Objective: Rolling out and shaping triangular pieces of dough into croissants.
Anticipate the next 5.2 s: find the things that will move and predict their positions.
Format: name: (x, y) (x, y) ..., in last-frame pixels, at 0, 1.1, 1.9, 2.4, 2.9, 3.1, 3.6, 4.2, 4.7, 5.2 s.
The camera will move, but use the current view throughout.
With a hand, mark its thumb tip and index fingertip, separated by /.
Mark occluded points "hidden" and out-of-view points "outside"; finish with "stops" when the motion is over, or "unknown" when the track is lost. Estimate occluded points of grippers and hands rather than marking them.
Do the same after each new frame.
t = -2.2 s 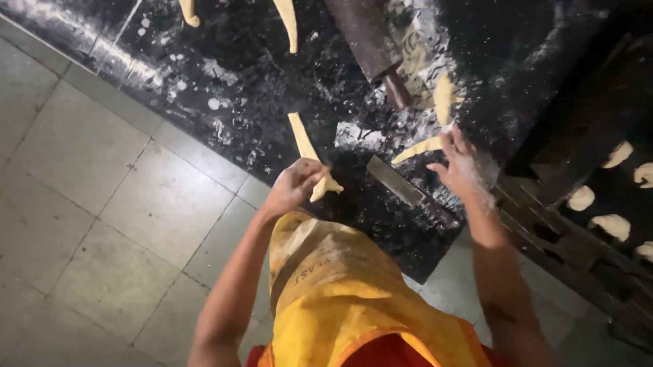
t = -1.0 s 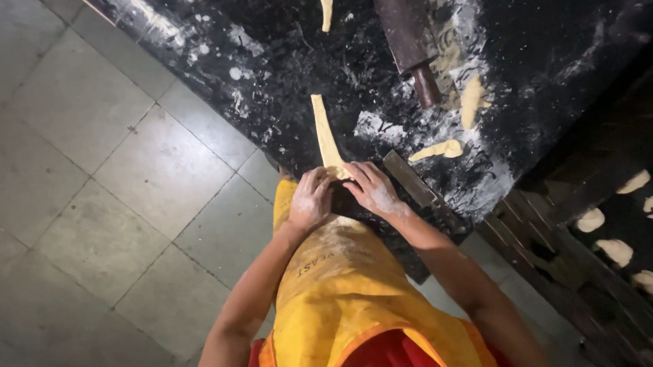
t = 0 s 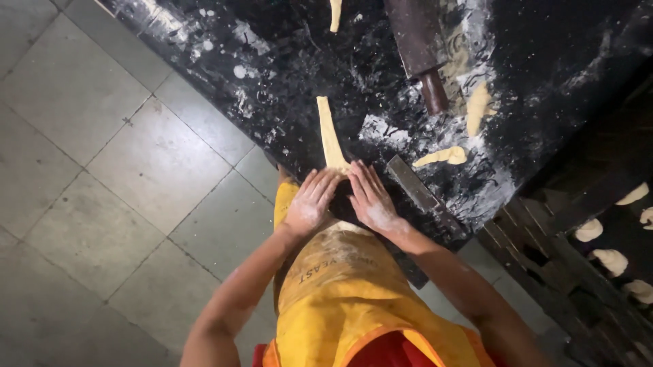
left hand: (332, 197)/(334, 172) (342, 205)/(327, 169) (325, 201)/(328, 187) (340, 210)/(330, 176) (341, 194)/(323, 161) (339, 200)/(318, 166) (336, 192)/(314, 157) (327, 198)/(333, 172) (333, 201)/(326, 170) (331, 184)/(311, 153)
right hand: (349, 197)/(350, 167) (337, 198)/(344, 166) (352, 186)/(344, 178) (338, 206)/(340, 174) (335, 191)/(338, 156) (336, 194)/(343, 157) (342, 190)/(346, 150) (341, 200)/(337, 166) (330, 206)/(344, 167) (328, 189)/(338, 147)

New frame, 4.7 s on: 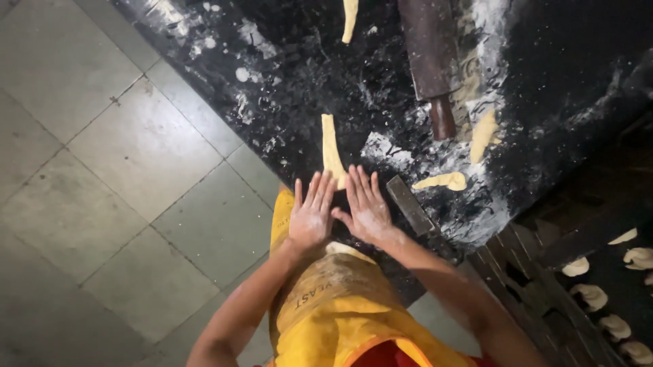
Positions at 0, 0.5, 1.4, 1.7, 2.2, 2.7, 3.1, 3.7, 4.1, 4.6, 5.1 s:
dough triangle rolled into a croissant: (332, 161) (329, 158) (325, 148) (328, 149) (325, 143) (328, 139) (327, 136) (324, 135) (324, 133) (325, 136) (323, 131)
left hand: (336, 209)/(332, 178) (336, 191)/(318, 159) (335, 175)/(309, 143) (332, 187)/(309, 153) (330, 180)/(305, 144) (315, 156)/(314, 132) (303, 155)/(317, 135) (312, 156)/(325, 125) (312, 154)/(320, 118) (318, 175)/(311, 141) (321, 170)/(307, 132)
right hand: (333, 213)/(349, 174) (332, 196)/(345, 155) (334, 176)/(341, 137) (343, 186)/(351, 144) (336, 180)/(344, 140) (349, 123)/(344, 108) (319, 109)/(324, 103) (311, 96)/(313, 95) (321, 92)/(318, 76) (336, 171)/(343, 134) (329, 170)/(339, 130)

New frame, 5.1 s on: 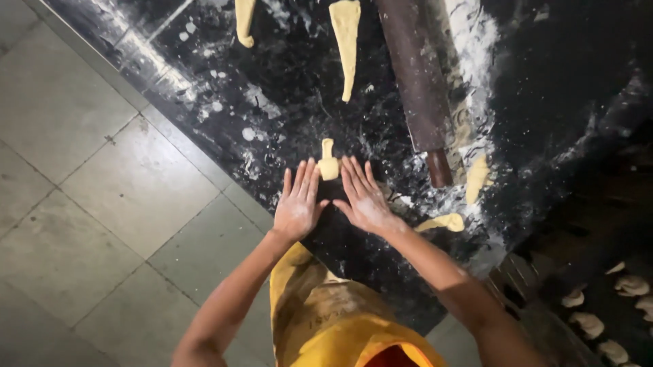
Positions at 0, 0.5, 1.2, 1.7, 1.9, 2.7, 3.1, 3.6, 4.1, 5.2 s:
dough triangle rolled into a croissant: (329, 166) (325, 151) (324, 148) (318, 146) (318, 150) (353, 150) (465, 250) outside outside outside
left hand: (327, 203)/(314, 167) (326, 189)/(309, 153) (314, 158)/(307, 146) (303, 155)/(298, 145) (306, 168)/(313, 164) (356, 153)/(353, 140) (451, 263)/(471, 244) outside outside outside
right hand: (335, 203)/(344, 165) (334, 188)/(341, 152) (335, 156)/(349, 151) (333, 174)/(341, 162) (333, 170)/(328, 159) (388, 306)/(398, 300) outside outside outside outside

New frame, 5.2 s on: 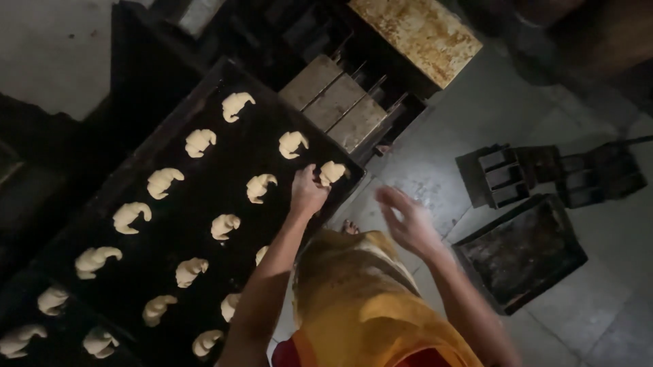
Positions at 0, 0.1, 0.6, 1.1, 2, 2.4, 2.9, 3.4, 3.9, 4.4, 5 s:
dough triangle rolled into a croissant: (332, 172) (339, 170) (334, 165) (329, 170) (348, 146) (349, 148) (335, 153) (325, 152) (320, 155) (310, 161) (308, 160)
left hand: (329, 185)/(314, 165) (330, 175)/(327, 169) (317, 178)/(320, 162) (325, 183)/(322, 181) (347, 153)/(339, 132) (347, 156)/(349, 140) (334, 161)/(331, 140) (323, 160)/(327, 146) (311, 168)/(327, 145) (298, 175)/(320, 152) (294, 178)/(314, 167)
right hand: (383, 205)/(376, 192) (357, 179)/(353, 167) (351, 170)/(345, 163) (344, 169)/(344, 164) (413, 266)/(418, 265) (379, 315)/(375, 318) (377, 300)/(374, 301) (375, 301)/(372, 302) (371, 306)/(367, 307) (372, 303)/(369, 304) (378, 303)/(375, 305)

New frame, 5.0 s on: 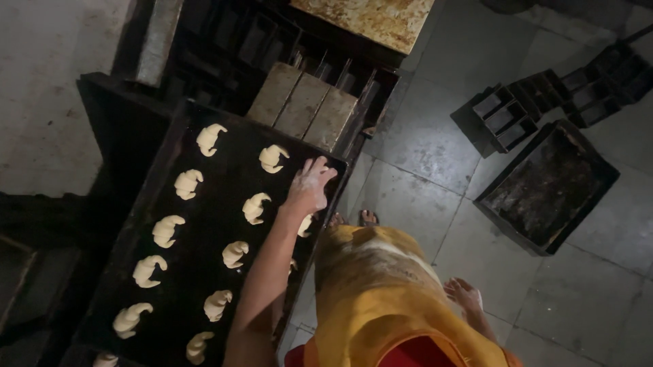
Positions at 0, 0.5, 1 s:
dough triangle rolled into a croissant: (324, 171) (324, 189) (323, 169)
left hand: (317, 192)/(334, 174) (328, 202)/(314, 168) (321, 260)/(325, 268)
right hand: (452, 276)/(450, 277) (456, 291)/(457, 292) (456, 241)/(456, 232)

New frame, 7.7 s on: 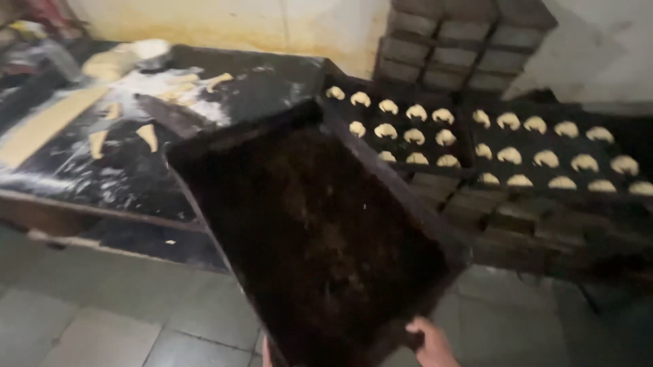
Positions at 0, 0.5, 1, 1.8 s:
empty black baking tray: (316, 234) (335, 151) (362, 116) (378, 94)
right hand: (413, 335)/(412, 331) (357, 247)/(359, 250) (359, 178)/(360, 195) (345, 235)/(345, 230)

